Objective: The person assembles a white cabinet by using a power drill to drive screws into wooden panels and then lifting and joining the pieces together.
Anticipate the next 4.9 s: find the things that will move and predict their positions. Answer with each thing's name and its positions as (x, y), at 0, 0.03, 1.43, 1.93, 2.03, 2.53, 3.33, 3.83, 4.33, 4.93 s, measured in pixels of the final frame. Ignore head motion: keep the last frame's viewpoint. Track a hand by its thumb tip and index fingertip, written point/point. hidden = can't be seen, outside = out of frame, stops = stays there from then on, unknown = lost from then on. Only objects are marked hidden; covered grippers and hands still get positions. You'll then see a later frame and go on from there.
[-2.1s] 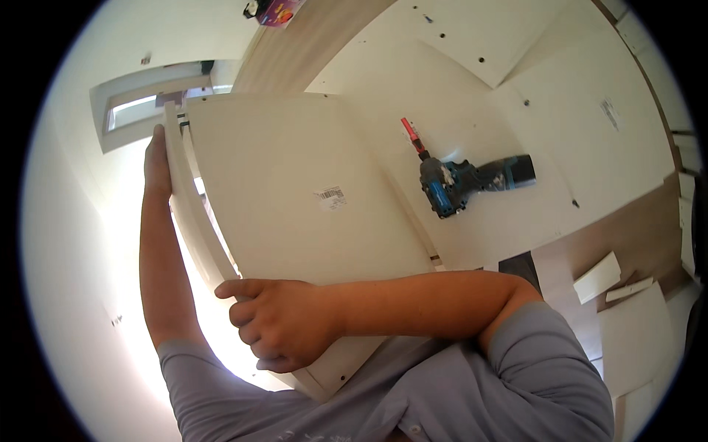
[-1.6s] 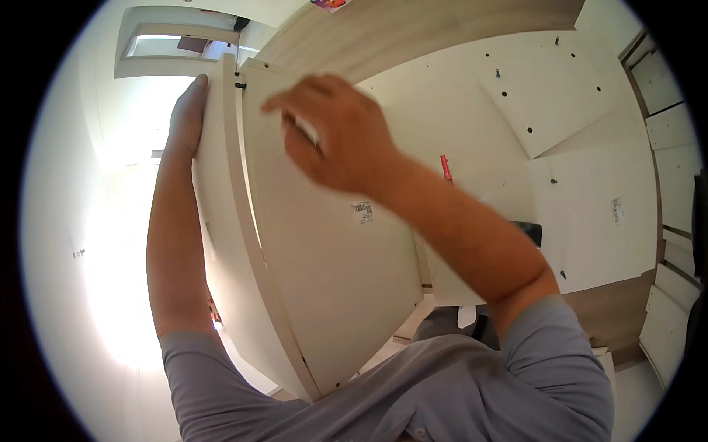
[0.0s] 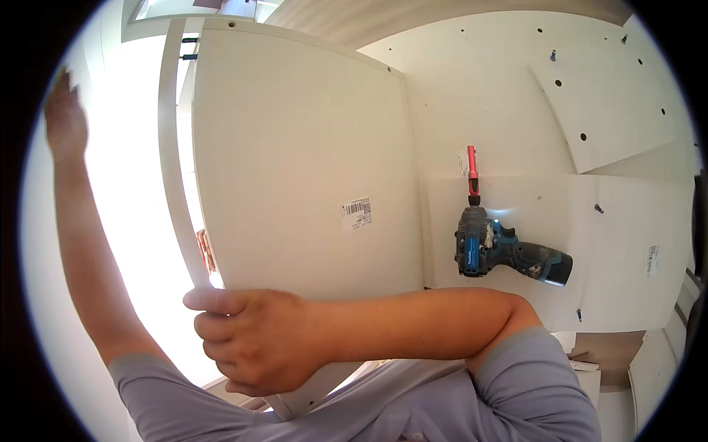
flat white panel with barcode label: (177, 182) (175, 183) (243, 197) (240, 253) (246, 254) (221, 258) hidden hidden (670, 225) (661, 213)
left hand: (102, 67)/(109, 52) (92, 70)/(98, 55) (178, 64)/(180, 46) (203, 260)/(201, 227) (203, 264)/(216, 233) (179, 271)/(197, 248) (290, 385)/(270, 362) (318, 375)/(288, 364) stops
right hand: (241, 383)/(248, 354) (242, 386)/(248, 356) (240, 347)/(243, 344) (254, 321)/(242, 273) (254, 329)/(242, 255) (164, 378)/(92, 319) unknown

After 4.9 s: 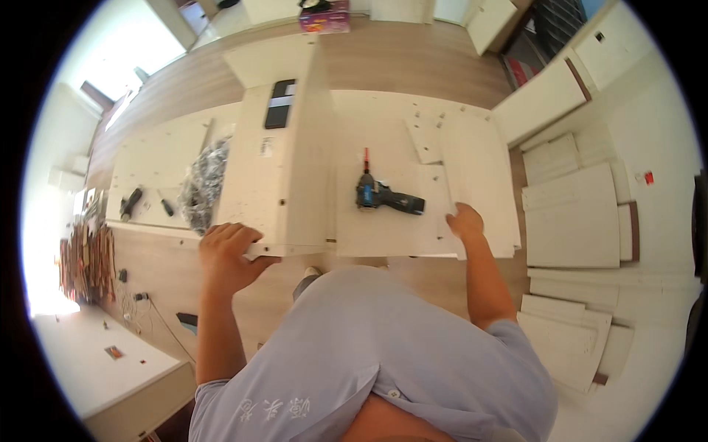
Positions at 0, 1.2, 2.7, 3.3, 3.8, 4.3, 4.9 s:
white open drawer box: (282, 152) (272, 157) (286, 157) (210, 176) (232, 234) (257, 247) (246, 223)
black smartphone: (280, 104) (280, 104) (280, 102) (258, 125) (278, 271) (277, 308) (262, 280)
left hand: (276, 258)/(257, 240) (239, 201)/(234, 195) (206, 250)/(220, 242) (113, 177)/(121, 176) (192, 105)/(201, 125) (282, 103)/(278, 134) (269, 85)/(283, 107)
right hand: (450, 217)/(460, 206) (295, 200)/(328, 162) (347, 28)/(341, 33) (364, 103)/(356, 87) (348, 404)/(366, 381) (278, 409)/(309, 410) (232, 379)/(273, 374)

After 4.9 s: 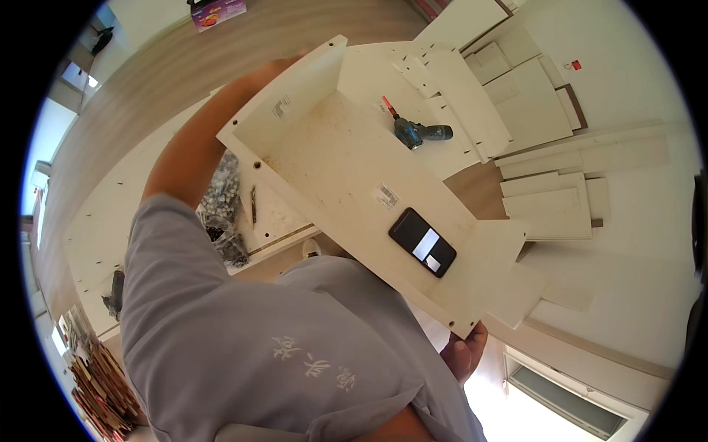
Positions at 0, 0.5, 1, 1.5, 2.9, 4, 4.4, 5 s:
white open drawer box: (371, 199) (344, 174) (313, 149) (305, 158) (300, 137) stops
black smartphone: (423, 242) (393, 216) (357, 198) (349, 200) hidden hidden hidden hidden
grey and red cordless drill: (114, 295) (114, 295) (114, 295) (114, 295) (114, 295) (139, 299) (161, 323) (186, 323)
short screwdriver bit: hidden hidden hidden hidden (102, 297) (112, 268) (128, 300) (143, 277)
left hand: (300, 51)/(308, 75) (202, 79)/(219, 76) (200, 56)/(222, 54) (212, 46)/(234, 45) (152, 308)/(151, 313) (162, 300)/(131, 296) (138, 308)/(150, 287) (156, 271)/(160, 279)
right hand: (462, 344)/(471, 314) (434, 326)/(437, 292) (481, 220)/(486, 189) (430, 219)/(415, 192) (426, 211)/(426, 204) (169, 302)/(143, 289) (192, 328)/(168, 296) (205, 318)/(192, 300)

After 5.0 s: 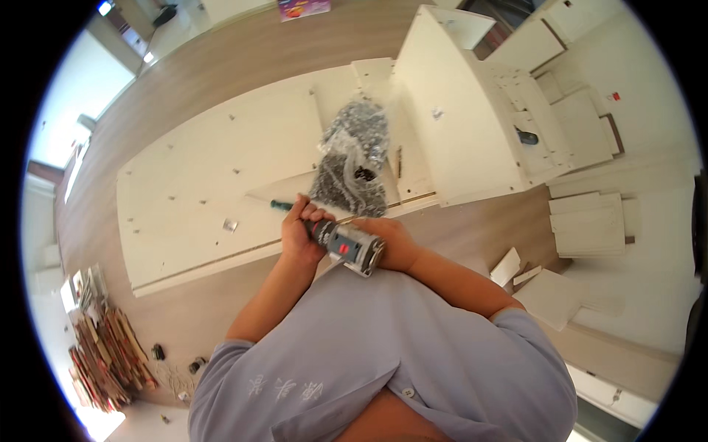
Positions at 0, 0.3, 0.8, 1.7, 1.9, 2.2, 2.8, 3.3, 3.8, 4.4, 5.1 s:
grey and red cordless drill: (350, 245) (357, 242) (460, 251) (575, 232) (580, 222) (587, 207) (583, 203) (576, 208) (590, 211) (598, 212) (624, 164)
long twist drill bit: (399, 162) (399, 162) (399, 162) hidden hidden hidden (565, 160) (565, 157) (548, 150) (559, 155) (565, 165)
left hand: (299, 194)/(304, 203) (263, 201)/(265, 202) (256, 204)/(243, 204) (376, 177)/(367, 173) (383, 189)/(375, 186) (395, 181)/(391, 172) (566, 167)/(567, 167) (577, 162)/(579, 160) (577, 153)/(582, 174) (601, 164)/(594, 166) (525, 196)/(512, 178)
right hand: (357, 251)/(350, 227) (366, 250)/(359, 225) (451, 268)/(453, 245) (560, 239)/(558, 226) (565, 233)/(562, 217) (572, 220)/(568, 209) (566, 216)/(563, 191) (553, 221)/(549, 203) (567, 203)/(571, 189) (577, 205)/(587, 189) (625, 185)/(625, 157)

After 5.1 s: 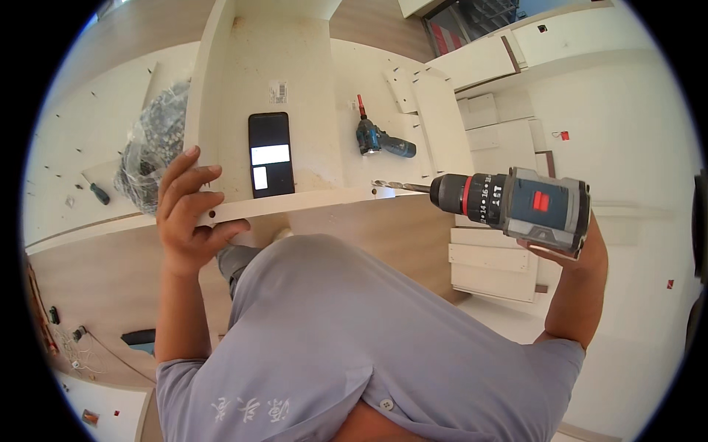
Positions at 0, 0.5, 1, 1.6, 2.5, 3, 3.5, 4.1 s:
grey and red cordless drill: (525, 204) (534, 190) (533, 178) (523, 204) (487, 166) (472, 145) (452, 151) (483, 160)
long twist drill bit: (400, 186) (405, 193) (401, 193) (393, 192) (388, 184) hidden hidden (381, 190)
right hand: (522, 242)/(536, 191) (545, 229)/(539, 183) (536, 218)/(523, 162) (521, 218)/(504, 162) (519, 196)/(504, 132) (509, 187)/(483, 150) (504, 185)/(488, 122) (524, 199)/(499, 147)

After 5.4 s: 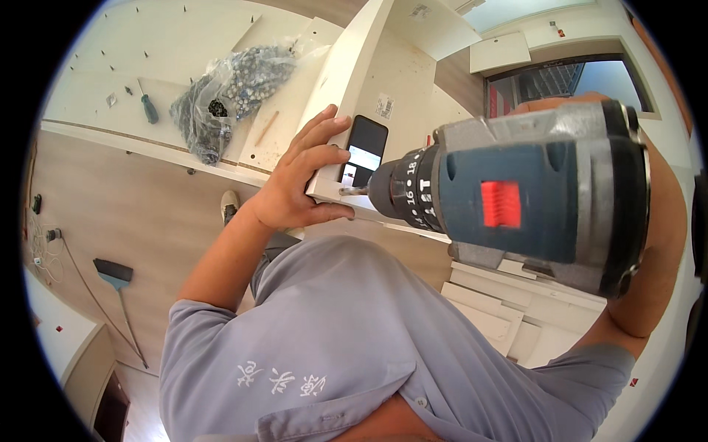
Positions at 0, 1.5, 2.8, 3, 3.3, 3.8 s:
grey and red cordless drill: (514, 193) (446, 159) (385, 284) (188, 215) (159, 179) (250, 219)
long twist drill bit: (353, 191) hidden (249, 109) (139, 79) (122, 94) (114, 102)
left hand: (353, 211)/(350, 153) (346, 214)/(343, 155) (142, 182)/(295, 172) (152, 68)/(157, 102) (153, 97)/(148, 117) (122, 101)/(124, 110)
right hand: (541, 230)/(551, 130) (518, 186)/(495, 103) (335, 294)/(359, 240) (212, 221)/(213, 164) (177, 187)/(170, 150) (235, 234)/(253, 217)

